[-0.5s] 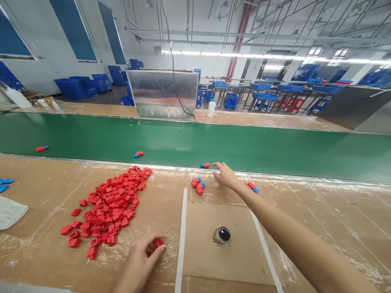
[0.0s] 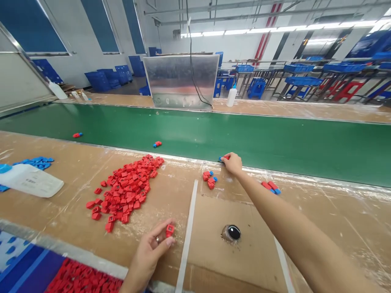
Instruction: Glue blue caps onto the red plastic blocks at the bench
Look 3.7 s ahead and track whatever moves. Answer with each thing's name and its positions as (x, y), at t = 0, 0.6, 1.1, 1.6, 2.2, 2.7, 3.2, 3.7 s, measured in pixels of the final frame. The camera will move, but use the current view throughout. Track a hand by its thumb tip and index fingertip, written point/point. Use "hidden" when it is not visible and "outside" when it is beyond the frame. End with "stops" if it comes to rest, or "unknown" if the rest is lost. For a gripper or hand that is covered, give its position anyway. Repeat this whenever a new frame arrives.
red block with blue cap: (224, 159) (282, 243) (255, 236) (242, 237) (240, 236) (239, 236) (239, 236) (241, 239)
red plastic block: (170, 231) (219, 260) (216, 261) (216, 263) (217, 265) (216, 266) (215, 266) (216, 263)
left hand: (173, 237)/(173, 221) (223, 272)/(221, 251) (220, 272)/(220, 253) (220, 273)/(221, 255) (221, 275)/(221, 259) (221, 277)/(220, 262) (221, 277)/(219, 261) (219, 274)/(217, 251)
right hand: (221, 157)/(224, 157) (283, 244)/(275, 234) (259, 236)/(250, 226) (245, 234)/(239, 229) (243, 233)/(240, 230) (242, 234)/(240, 231) (242, 234)/(240, 229) (245, 239)/(242, 229)

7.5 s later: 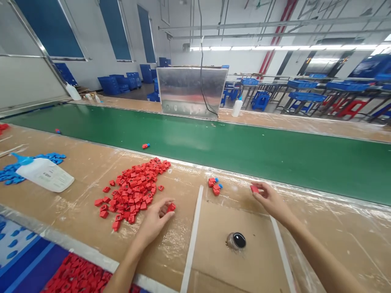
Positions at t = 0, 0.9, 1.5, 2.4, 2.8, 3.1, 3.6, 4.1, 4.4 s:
red block with blue cap: (255, 189) (310, 283) (302, 280) (320, 286) (313, 284) (306, 282) (291, 274) (260, 257) (247, 251)
red plastic block: (172, 208) (199, 249) (189, 238) (192, 234) stops
red plastic block: hidden hidden hidden (161, 184) (164, 204) (166, 223) (168, 236) (170, 243) (171, 244)
left hand: (173, 212)/(175, 202) (200, 255)/(200, 237) (193, 243)/(194, 232) (170, 193)/(172, 193) (167, 214)/(173, 211) (169, 222)/(171, 217) (169, 243)/(172, 234) (173, 247)/(173, 241) (175, 248)/(173, 240)
right hand: (254, 191)/(251, 185) (300, 261)/(288, 248) (299, 265)/(288, 250) (306, 263)/(296, 245) (303, 264)/(293, 249) (301, 265)/(293, 250) (298, 265)/(293, 248) (268, 244)/(258, 233) (254, 239)/(248, 233)

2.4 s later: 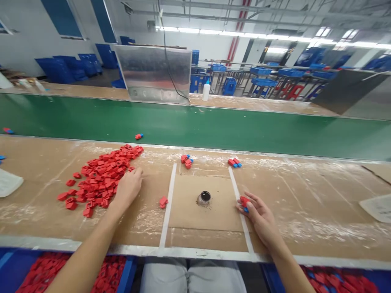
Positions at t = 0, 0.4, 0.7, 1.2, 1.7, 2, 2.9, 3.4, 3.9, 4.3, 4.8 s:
red block with blue cap: (244, 203) (244, 205) (242, 205) (238, 203) (212, 192) (203, 193) (201, 196) (201, 193) (196, 205) (192, 213) (192, 218)
red plastic block: (131, 169) (136, 187) (139, 202) (143, 212) (145, 217) (145, 217) (144, 220) (189, 215) (194, 218) stops
left hand: (142, 176)/(145, 176) (141, 195)/(147, 192) (143, 201)/(145, 197) (143, 217)/(146, 210) (147, 219)/(148, 215) (149, 219)/(148, 214) (146, 223)/(143, 217) (190, 220)/(188, 210) (196, 222)/(195, 213) (197, 224)/(197, 215) (198, 225)/(198, 216)
right hand: (248, 201)/(245, 193) (247, 203)/(243, 196) (246, 204)/(243, 197) (244, 204)/(242, 196) (221, 194)/(215, 188) (212, 193)/(208, 191) (209, 196)/(209, 197) (210, 194)/(208, 193) (210, 208)/(206, 202) (204, 219)/(200, 212) (203, 222)/(199, 218)

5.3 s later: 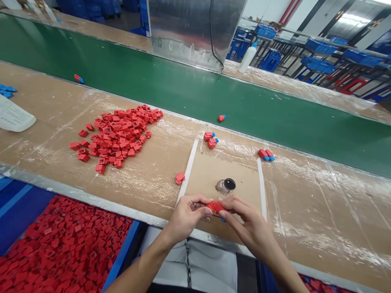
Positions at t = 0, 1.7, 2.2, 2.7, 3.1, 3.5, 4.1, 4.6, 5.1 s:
red block with blue cap: (219, 209) (334, 263) hidden hidden hidden hidden hidden hidden hidden
red block with blue cap: (221, 118) (221, 118) (221, 118) (241, 131) (260, 144) (263, 198) (258, 191) (242, 177) (238, 180)
red plastic block: (211, 207) (320, 253) hidden hidden hidden hidden hidden hidden hidden
red plastic block: hidden hidden hidden (128, 163) (126, 175) (129, 175) (154, 177) (189, 187) (205, 195)
left hand: (217, 209)/(217, 206) (189, 195)/(188, 184) unknown
right hand: (222, 211)/(217, 211) (308, 260)/(299, 246) unknown

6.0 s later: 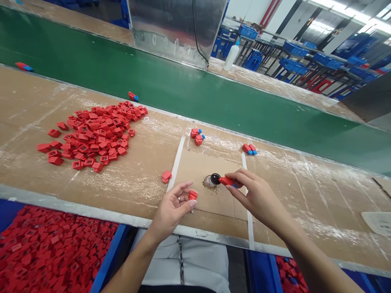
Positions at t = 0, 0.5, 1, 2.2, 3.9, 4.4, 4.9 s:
red block with blue cap: (229, 181) (227, 182) (228, 183) (208, 193) (206, 207) hidden hidden
red plastic block: (193, 195) (194, 196) (194, 197) (194, 197) (197, 209) hidden hidden
left hand: (197, 201)/(194, 183) (198, 203)/(196, 189) (198, 204)/(197, 190) (199, 205)/(197, 193) (200, 220)/(199, 201) (150, 165)/(151, 158) (117, 150)/(120, 148)
right hand: (228, 183)/(225, 179) (227, 184)/(224, 181) (227, 185)/(224, 181) (212, 197)/(206, 190) (219, 214)/(210, 208) unknown

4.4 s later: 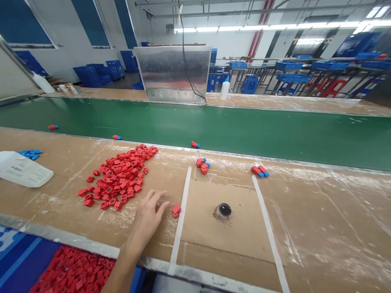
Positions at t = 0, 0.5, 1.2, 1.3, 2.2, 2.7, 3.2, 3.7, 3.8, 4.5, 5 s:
red block with blue cap: (195, 145) (195, 145) (219, 149) (230, 160) (273, 215) (269, 215) (227, 217) (220, 216) (220, 215) (219, 215) (216, 215)
red plastic block: hidden (137, 187) (151, 214) (146, 214) (142, 206) (205, 236) (199, 235) stops
left hand: (163, 199)/(165, 191) (138, 187)/(140, 185) (147, 217)/(153, 212) (146, 216)/(150, 212) (150, 207)/(151, 207) (208, 243)/(208, 229) (198, 239)/(200, 227) (198, 238)/(202, 224) (197, 237)/(201, 223) (197, 238)/(201, 224) (200, 241)/(201, 223)

